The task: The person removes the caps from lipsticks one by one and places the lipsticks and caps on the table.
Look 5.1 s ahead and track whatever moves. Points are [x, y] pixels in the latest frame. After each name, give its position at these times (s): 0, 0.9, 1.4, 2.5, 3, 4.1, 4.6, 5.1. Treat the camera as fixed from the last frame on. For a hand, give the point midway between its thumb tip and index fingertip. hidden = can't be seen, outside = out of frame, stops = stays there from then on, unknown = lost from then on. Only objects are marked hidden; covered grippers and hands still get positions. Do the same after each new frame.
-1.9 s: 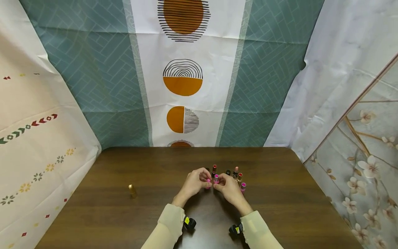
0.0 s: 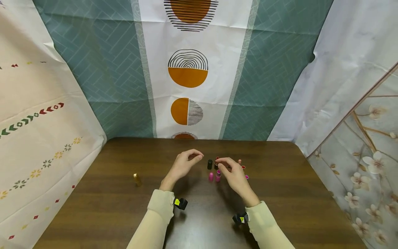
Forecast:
gold lipstick cap: [136, 178] [136, 178] [136, 178] [136, 178] [136, 177] [147, 177] [157, 175] [171, 172]
gold lipstick tube: [138, 183] [138, 183] [138, 183] [138, 183] [139, 183] [150, 183] [159, 184] [172, 179]
left hand: [201, 157] [173, 154] [155, 157] [143, 176] [137, 176] [146, 170] [156, 169] [173, 166]
right hand: [215, 163] [189, 168] [184, 167] [170, 175] [167, 177] [151, 180] [154, 180] [167, 175]

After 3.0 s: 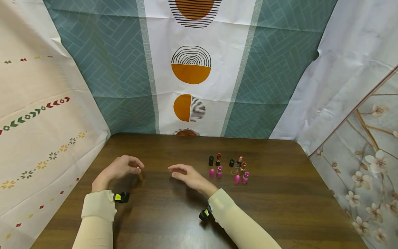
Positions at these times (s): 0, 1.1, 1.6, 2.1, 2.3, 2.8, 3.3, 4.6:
gold lipstick cap: [139, 172] [149, 171] [159, 170] [173, 167] [178, 165] [188, 165] [199, 165] [209, 172]
gold lipstick tube: [141, 178] [152, 177] [161, 178] [173, 174] [178, 172] [189, 172] [201, 172] [220, 172]
left hand: [139, 171] [149, 165] [158, 164] [175, 161] [180, 159] [190, 158] [201, 159] [212, 169]
right hand: [168, 172] [154, 174] [156, 175] [169, 171] [174, 169] [184, 169] [196, 169] [216, 176]

